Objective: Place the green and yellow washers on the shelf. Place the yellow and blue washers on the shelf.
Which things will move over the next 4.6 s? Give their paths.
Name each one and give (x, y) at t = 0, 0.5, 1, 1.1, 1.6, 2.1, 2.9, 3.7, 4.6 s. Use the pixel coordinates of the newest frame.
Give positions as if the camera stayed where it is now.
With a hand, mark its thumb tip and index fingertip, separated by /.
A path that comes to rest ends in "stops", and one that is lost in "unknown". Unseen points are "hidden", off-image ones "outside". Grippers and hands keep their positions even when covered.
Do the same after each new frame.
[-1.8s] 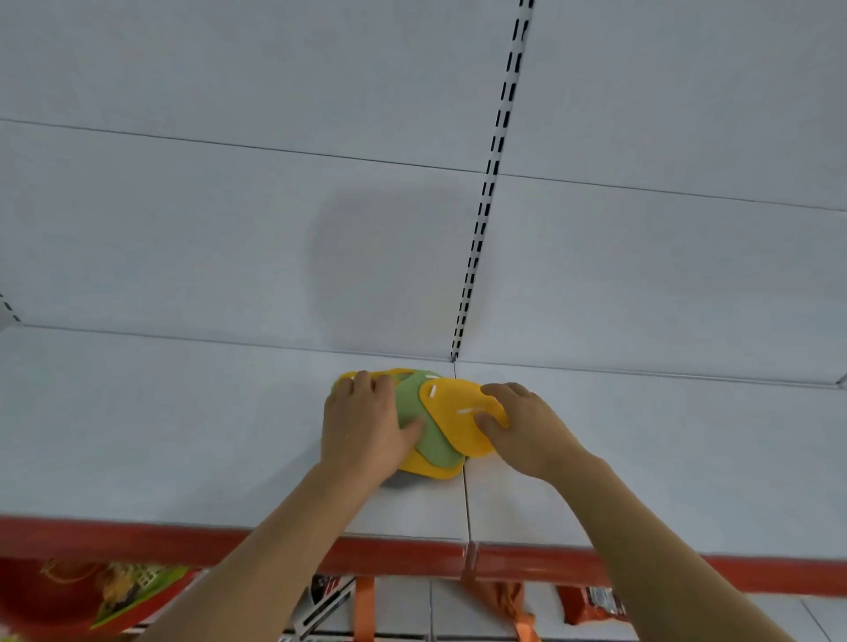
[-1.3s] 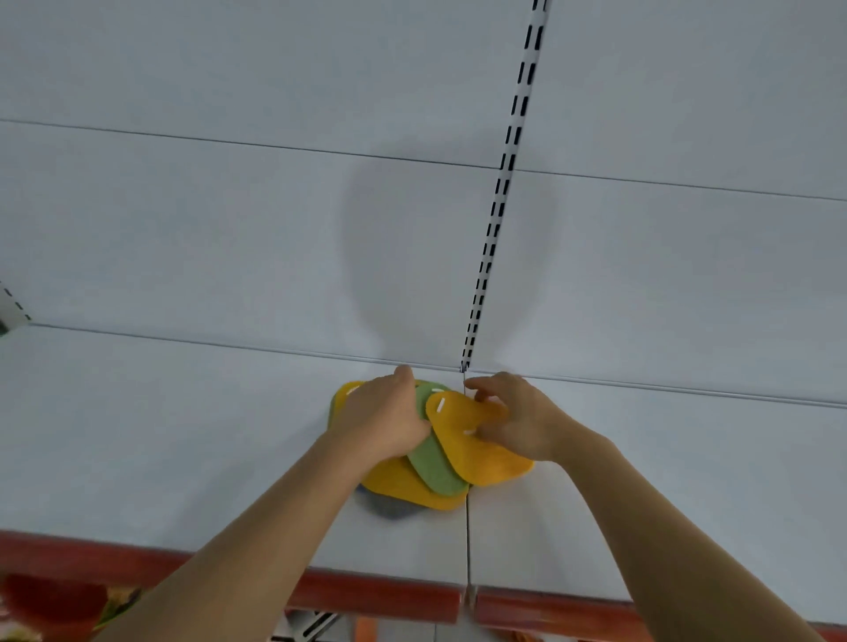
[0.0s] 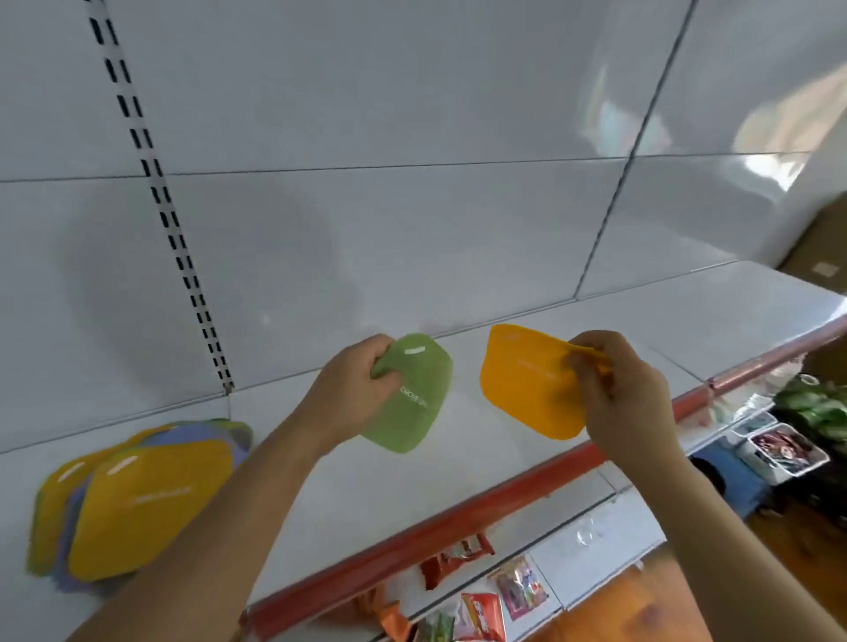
green square silicone pad: (409, 393) (713, 395) (722, 330) (715, 325) (654, 307) (643, 307) stops
yellow square silicone pad: (536, 380) outside (844, 331) (839, 318) (748, 281) (696, 290) stops
left hand: (394, 376)/(405, 375) (689, 355)/(678, 372) (700, 308)/(700, 309) (695, 301)/(693, 302) (622, 298)/(618, 300) (598, 307)/(603, 313) (605, 302)/(589, 301) (623, 350)/(584, 349) (302, 560)/(228, 580)
right hand: (582, 366)/(572, 354) outside (838, 328)/(831, 318) (833, 314)/(828, 305) (725, 278)/(719, 274) (666, 288)/(658, 285) (663, 293)/(656, 276) (657, 333)/(633, 316) (364, 481)/(340, 447)

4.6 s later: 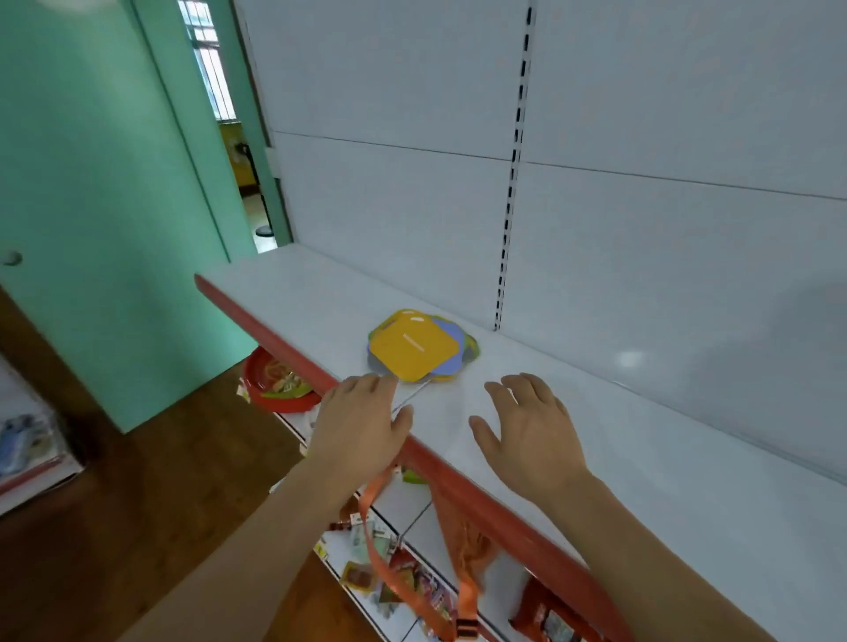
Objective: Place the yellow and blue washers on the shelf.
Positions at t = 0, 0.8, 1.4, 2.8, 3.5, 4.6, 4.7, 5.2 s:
yellow square silicone pad: (413, 345) (429, 359) (409, 314) hidden hidden outside outside outside
blue square silicone pad: (451, 345) (460, 362) (439, 322) hidden hidden hidden hidden hidden
left hand: (408, 408)/(388, 391) (411, 354)/(409, 331) (393, 296)/(389, 293) unknown
right hand: (480, 422)/(497, 399) (470, 344)/(472, 338) (488, 323)/(482, 320) unknown

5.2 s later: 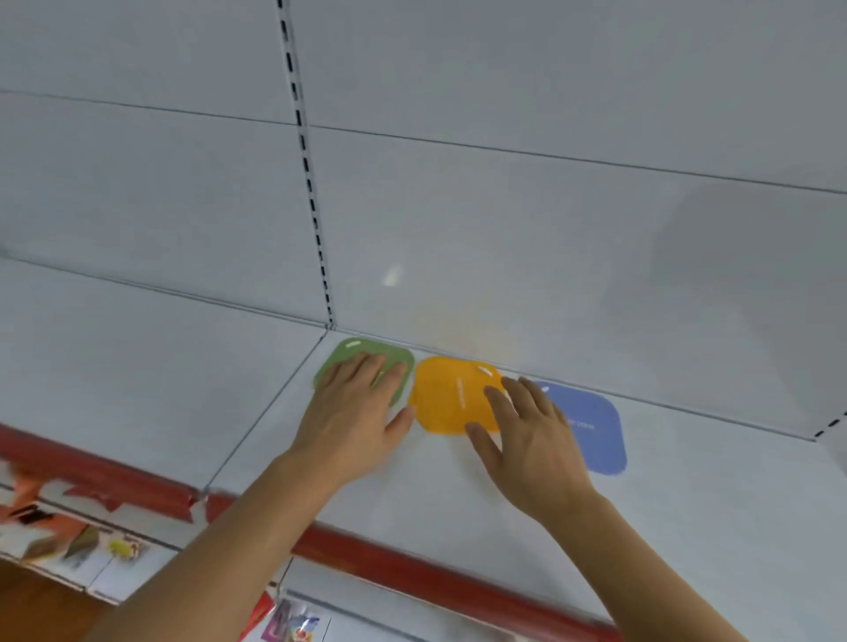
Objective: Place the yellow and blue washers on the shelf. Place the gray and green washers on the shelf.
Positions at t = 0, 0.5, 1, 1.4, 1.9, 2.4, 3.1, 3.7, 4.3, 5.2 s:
gray square silicone pad: outside outside outside outside outside outside outside outside outside (23, 412)
green square silicone pad: hidden outside outside outside outside outside outside outside outside (50, 544)
left hand: (410, 409)/(394, 375) (45, 456)/(52, 418) outside outside outside outside outside outside outside (46, 357)/(38, 355)
right hand: (475, 424)/(494, 398) (118, 457)/(176, 410) outside outside outside outside outside outside outside (58, 583)/(53, 544)

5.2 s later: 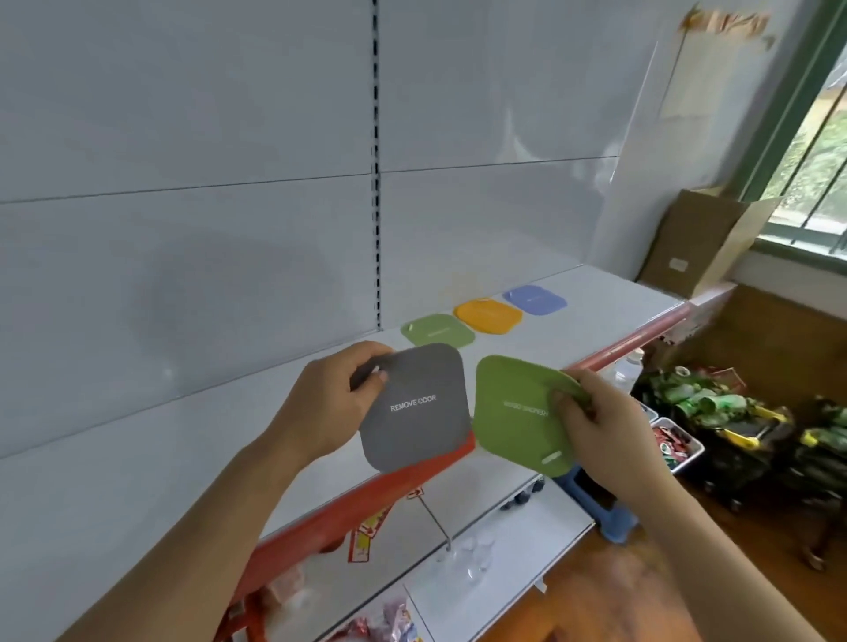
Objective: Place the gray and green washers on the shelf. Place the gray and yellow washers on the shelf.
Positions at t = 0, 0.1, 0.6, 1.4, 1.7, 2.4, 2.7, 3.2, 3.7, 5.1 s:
gray square silicone pad: (414, 405) (428, 383) (412, 331) (430, 323) (471, 300) (593, 278) (573, 284) (581, 280) (581, 280) hidden
green square silicone pad: (525, 413) (537, 396) (476, 326) (428, 341) (413, 346) (413, 346) (413, 346) (413, 346) (413, 346) hidden
left hand: (381, 375)/(398, 364) (396, 356)/(408, 345) (384, 314)/(394, 307) (391, 320)/(401, 311) (439, 294)/(446, 284) (572, 269)/(578, 265) (552, 279)/(552, 274) (567, 285)/(549, 285) (532, 343)/(499, 338) outside
right hand: (562, 398)/(548, 388) (572, 384)/(559, 375) (501, 314)/(486, 308) (442, 321)/(427, 306) (492, 305)/(480, 290) (628, 276)/(618, 264) (624, 280)/(612, 270) (600, 285)/(588, 283) (551, 336)/(527, 326) outside

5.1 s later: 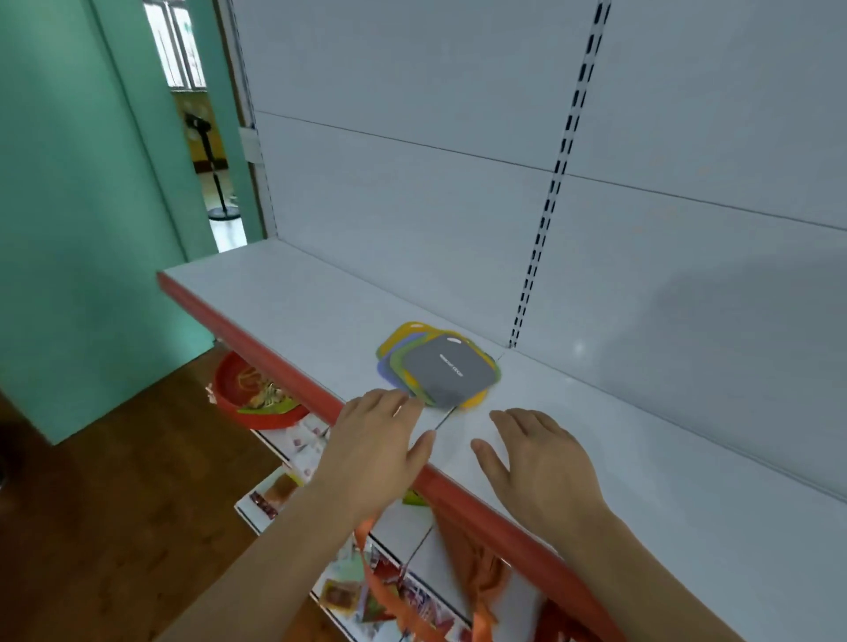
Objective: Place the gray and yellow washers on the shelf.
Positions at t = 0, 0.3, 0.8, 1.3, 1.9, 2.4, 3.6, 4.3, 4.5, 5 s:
gray square silicone pad: (449, 368) (449, 368) (452, 372) (408, 337) (389, 308) (400, 318) (419, 319) (599, 405) (822, 562) outside
yellow square silicone pad: (479, 396) (479, 396) (479, 396) (479, 396) (458, 386) (476, 396) (490, 377) (724, 533) outside hidden
left hand: (427, 435)/(413, 414) (420, 387)/(413, 376) (444, 369)/(423, 343) (397, 321)/(385, 318) (374, 306)/(387, 295) (382, 319)/(397, 311) (414, 307)/(421, 302) (584, 382)/(600, 375) (805, 516)/(820, 514) outside
right hand: (484, 447)/(502, 431) (464, 406)/(485, 403) (473, 378)/(494, 382) (466, 394)/(492, 397) (430, 370)/(457, 358) (458, 364)/(497, 365) (505, 383)/(504, 368) (820, 531)/(817, 521) outside unknown

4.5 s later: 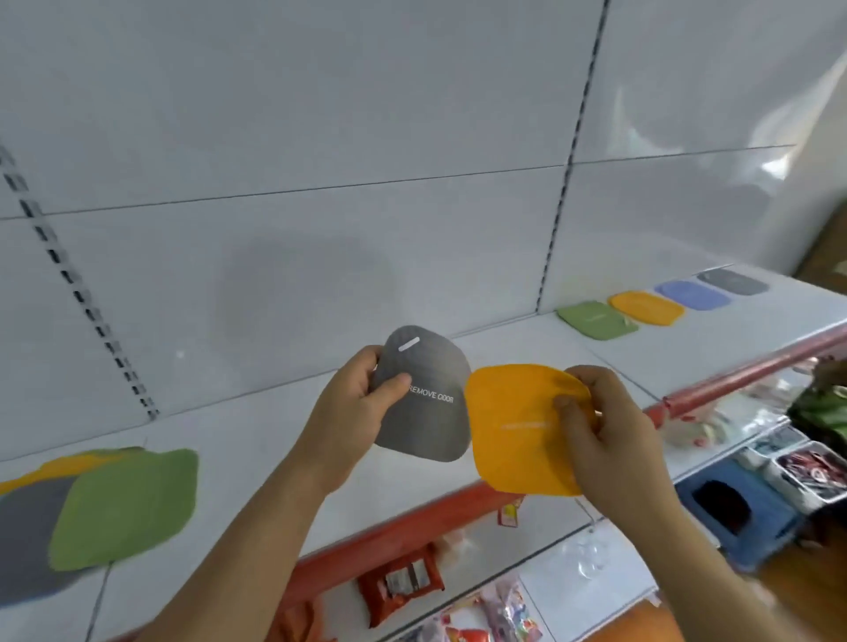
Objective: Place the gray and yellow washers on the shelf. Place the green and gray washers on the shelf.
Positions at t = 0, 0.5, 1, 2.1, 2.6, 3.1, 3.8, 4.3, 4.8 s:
gray square silicone pad: (425, 394) (668, 344) (675, 290) (664, 268) (762, 257) (737, 278) (748, 278) (748, 278) hidden
yellow square silicone pad: (527, 429) (772, 389) (766, 323) (645, 309) stops
left hand: (405, 376)/(411, 368) (649, 327)/(662, 319) (650, 280)/(654, 277) (637, 268)/(630, 270) (740, 255)/(729, 262) (709, 281)/(703, 280) (731, 289)/(702, 285) (736, 336)/(689, 330) (661, 477)/(603, 475)
right hand: (567, 401)/(561, 389) (814, 376)/(808, 359) (794, 308)/(788, 297) (660, 296)/(651, 277) (769, 280)/(763, 264) (784, 283)/(772, 270) (779, 289)/(757, 277) (759, 332)/(720, 317) (669, 460)/(609, 430)

